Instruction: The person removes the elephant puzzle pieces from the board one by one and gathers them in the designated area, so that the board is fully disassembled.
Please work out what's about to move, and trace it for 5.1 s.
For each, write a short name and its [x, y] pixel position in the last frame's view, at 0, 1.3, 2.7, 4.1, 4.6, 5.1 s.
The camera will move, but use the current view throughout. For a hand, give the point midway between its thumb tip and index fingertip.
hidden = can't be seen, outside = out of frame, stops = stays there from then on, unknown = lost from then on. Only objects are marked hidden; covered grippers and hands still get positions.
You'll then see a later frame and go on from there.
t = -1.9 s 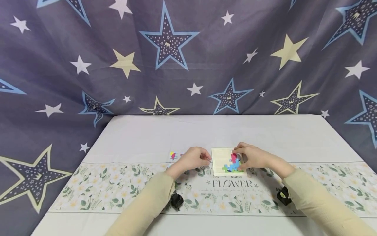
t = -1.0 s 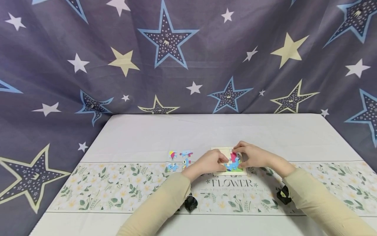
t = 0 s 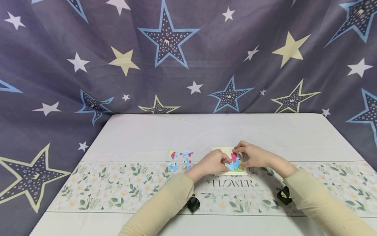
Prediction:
blue and green edge puzzle piece: [230, 167] [224, 167] [198, 168] [186, 181] stops
left hand: [226, 167] [219, 161] [193, 162] [182, 175] stops

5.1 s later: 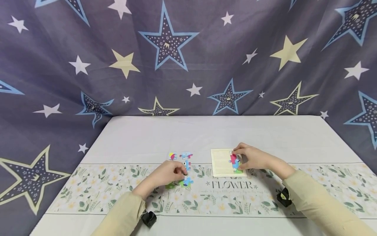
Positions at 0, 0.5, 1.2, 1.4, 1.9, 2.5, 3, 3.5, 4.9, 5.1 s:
left hand: [182, 176] [194, 171] [213, 165] [217, 163] [224, 157] [226, 153] stops

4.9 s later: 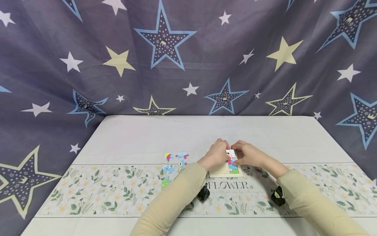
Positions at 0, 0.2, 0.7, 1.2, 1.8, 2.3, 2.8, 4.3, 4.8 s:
pale blue and magenta corner puzzle piece: [230, 154] [230, 154] [230, 153] [225, 151] [214, 151] [204, 150] [198, 150] [197, 154] [197, 155]
left hand: [225, 154] [225, 153] [224, 151] [219, 148] [208, 146] [199, 145] [193, 145] [193, 148] [192, 149]

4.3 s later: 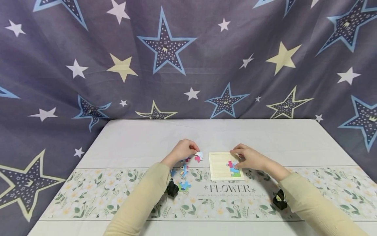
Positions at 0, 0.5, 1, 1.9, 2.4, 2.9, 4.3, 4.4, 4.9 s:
left hand: [194, 151] [194, 152] [193, 153] [197, 152] [210, 155] [224, 162] stops

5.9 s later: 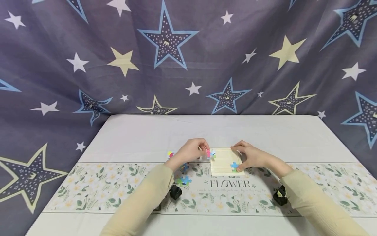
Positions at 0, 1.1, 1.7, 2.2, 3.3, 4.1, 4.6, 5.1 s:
pink and blue puzzle piece: [210, 154] [198, 161] [198, 164] stops
left hand: [204, 151] [193, 160] [192, 162] [197, 159] [228, 162] stops

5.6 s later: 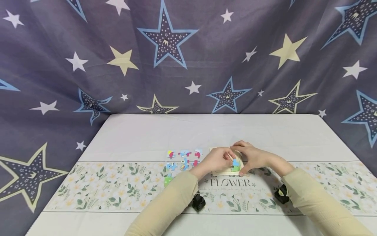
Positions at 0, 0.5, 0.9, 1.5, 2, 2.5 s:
blue and green corner puzzle piece: [236, 166] [226, 164] [218, 163] [208, 164] [201, 169] [199, 175]
left hand: [228, 160] [221, 158] [213, 157] [204, 158] [197, 163] [194, 169]

